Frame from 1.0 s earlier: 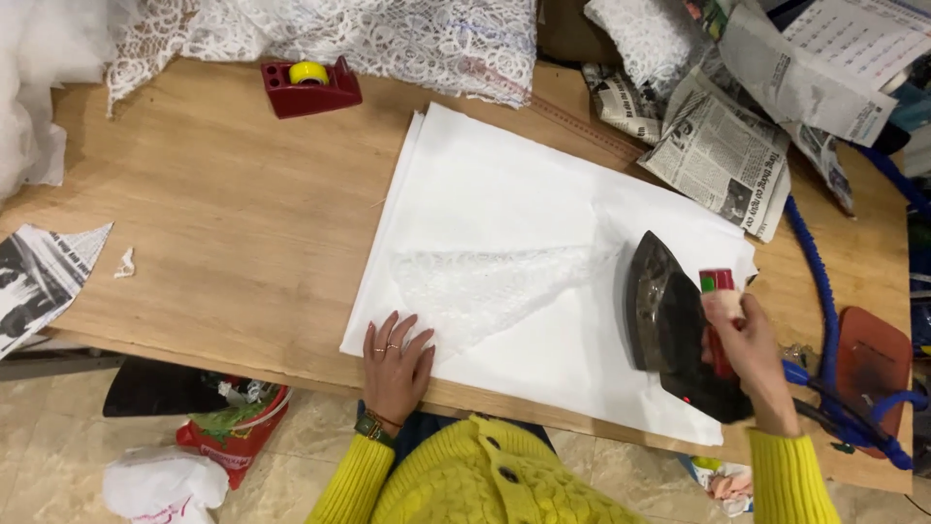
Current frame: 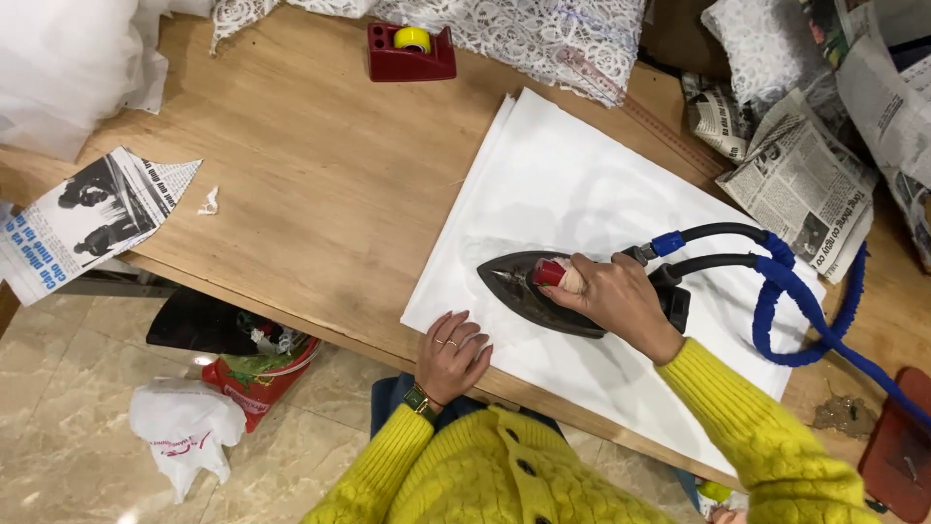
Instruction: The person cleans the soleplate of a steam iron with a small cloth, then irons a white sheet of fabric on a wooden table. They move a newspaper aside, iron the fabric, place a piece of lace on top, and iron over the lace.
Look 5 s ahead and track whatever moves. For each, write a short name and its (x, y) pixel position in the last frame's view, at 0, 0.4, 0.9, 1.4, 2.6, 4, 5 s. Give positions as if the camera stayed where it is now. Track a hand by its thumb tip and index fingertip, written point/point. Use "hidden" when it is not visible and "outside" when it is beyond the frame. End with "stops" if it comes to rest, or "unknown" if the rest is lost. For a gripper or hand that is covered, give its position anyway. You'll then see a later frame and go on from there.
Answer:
steam iron with red handle: (576, 294) (574, 293) (573, 292) (574, 294) (562, 326) (571, 282) (589, 355)
left hand: (491, 347)/(486, 340) (459, 333)/(458, 330) (385, 290)/(381, 283) stops
right hand: (545, 295)/(573, 267) (544, 297)/(572, 267) (546, 298)/(574, 270) (551, 303)/(579, 277) (528, 351)/(558, 326) (542, 274)/(571, 254) (555, 377)/(586, 347)

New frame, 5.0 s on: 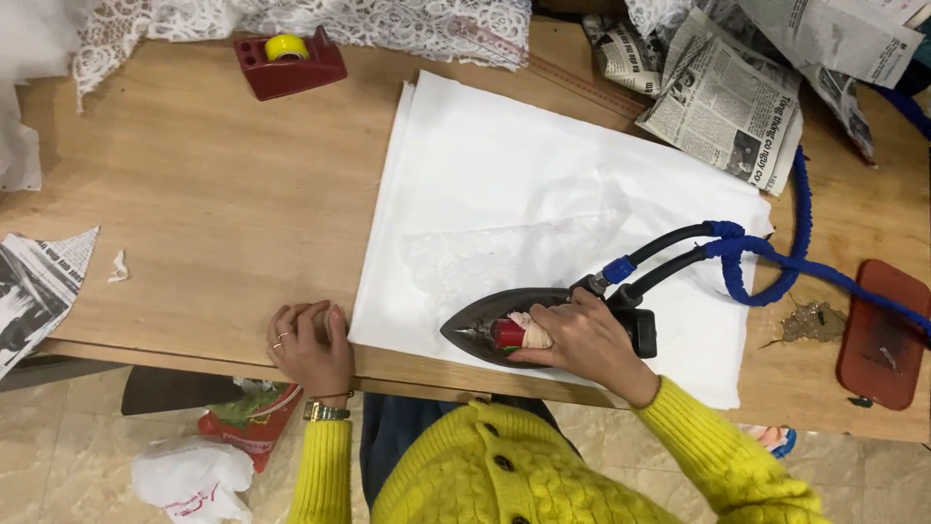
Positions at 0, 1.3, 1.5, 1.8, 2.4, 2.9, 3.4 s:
steam iron with red handle: (544, 330) (655, 338) (655, 338) (655, 338) (651, 319) (638, 248) (588, 241)
triangular white lace piece: (495, 262) (464, 250) (470, 236) (484, 242) (484, 241) (478, 242) (466, 242)
left hand: (335, 310)/(326, 306) (384, 263)/(373, 252) (385, 263)/(373, 252) (399, 264)/(386, 249) (406, 266)/(386, 251) (403, 265)/(386, 253) (387, 274)/(370, 255)
right hand: (511, 361)/(537, 324) (595, 244)/(584, 238) (635, 210)/(629, 208) (661, 257)/(660, 239) (632, 310)/(629, 271) (605, 254)/(606, 223) (553, 247)/(563, 228)

